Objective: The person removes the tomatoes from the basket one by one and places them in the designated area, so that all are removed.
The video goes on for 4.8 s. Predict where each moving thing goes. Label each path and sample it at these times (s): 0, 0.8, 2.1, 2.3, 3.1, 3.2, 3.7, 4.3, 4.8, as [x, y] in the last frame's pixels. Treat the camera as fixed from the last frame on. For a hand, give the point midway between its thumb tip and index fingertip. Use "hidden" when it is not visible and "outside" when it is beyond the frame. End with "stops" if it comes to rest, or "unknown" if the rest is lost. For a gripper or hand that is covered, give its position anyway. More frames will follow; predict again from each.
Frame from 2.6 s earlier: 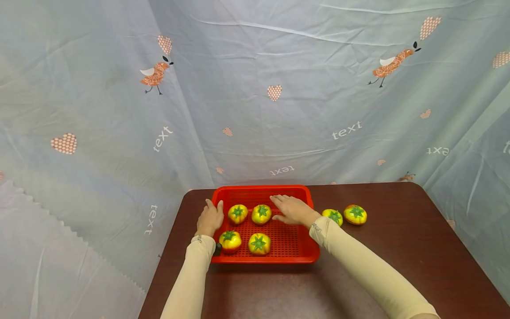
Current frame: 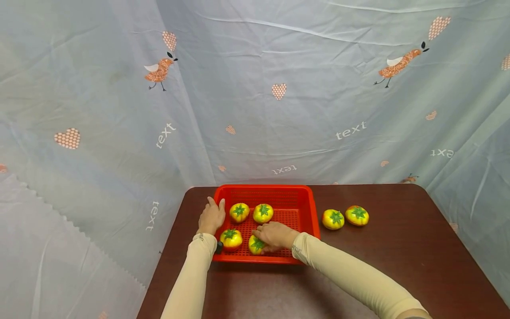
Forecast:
yellow tomato with green stem: [259, 245] [260, 240] [278, 217] [280, 212] [294, 197] [297, 196] [309, 191] [322, 190] [338, 188]
right hand: [246, 241] [248, 237] [266, 214] [268, 210] [282, 194] [284, 193] [297, 188] [310, 188] [326, 185]

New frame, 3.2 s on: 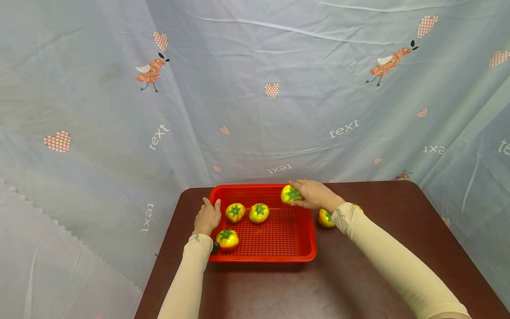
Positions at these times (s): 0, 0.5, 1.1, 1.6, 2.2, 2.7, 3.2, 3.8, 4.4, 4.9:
yellow tomato with green stem: [292, 195] [304, 189] [317, 189] [333, 186] [353, 188] [366, 193] [374, 201] [374, 211] [382, 213] [382, 213]
right hand: [279, 192] [292, 187] [305, 187] [320, 184] [341, 185] [354, 191] [363, 200] [362, 209] [371, 212] [373, 212]

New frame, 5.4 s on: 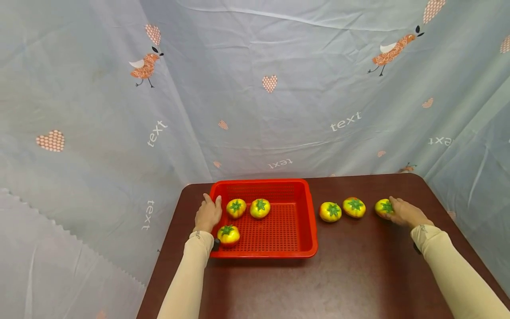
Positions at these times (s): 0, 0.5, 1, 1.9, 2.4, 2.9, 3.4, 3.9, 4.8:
right hand: [375, 206] [374, 207] [373, 205] [354, 189] [343, 186] [332, 185] [317, 184] [308, 185] [288, 187]

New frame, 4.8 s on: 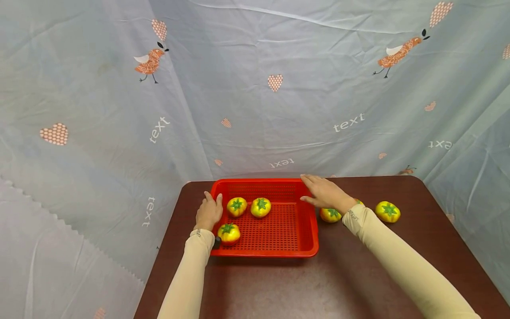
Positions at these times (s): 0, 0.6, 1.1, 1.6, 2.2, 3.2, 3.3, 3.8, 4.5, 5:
yellow tomato with green stem: [261, 207] [261, 207] [261, 207] [261, 207] [261, 207] [260, 207] [260, 207] [263, 204] [266, 199] [271, 196]
right hand: [290, 187] [274, 190] [263, 195] [256, 199] [251, 200] [249, 205] [249, 204] [253, 202] [256, 197] [260, 194]

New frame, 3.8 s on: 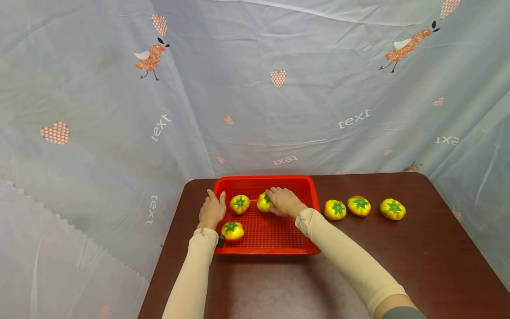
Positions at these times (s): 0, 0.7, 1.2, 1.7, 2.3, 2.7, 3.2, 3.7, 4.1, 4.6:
yellow tomato with green stem: [266, 202] [269, 197] [274, 194] [281, 191] [300, 191] [312, 193] [332, 203] [337, 219] [340, 233] [341, 242]
right hand: [256, 200] [259, 195] [263, 192] [271, 190] [288, 190] [300, 191] [322, 201] [327, 217] [330, 230] [330, 238]

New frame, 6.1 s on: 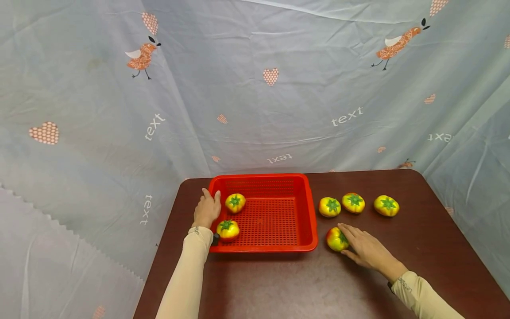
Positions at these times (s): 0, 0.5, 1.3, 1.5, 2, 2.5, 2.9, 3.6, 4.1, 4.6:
right hand: [328, 237] [327, 237] [318, 216] [311, 209] [293, 203] [275, 203] [262, 204] [244, 209] [234, 212] [229, 219]

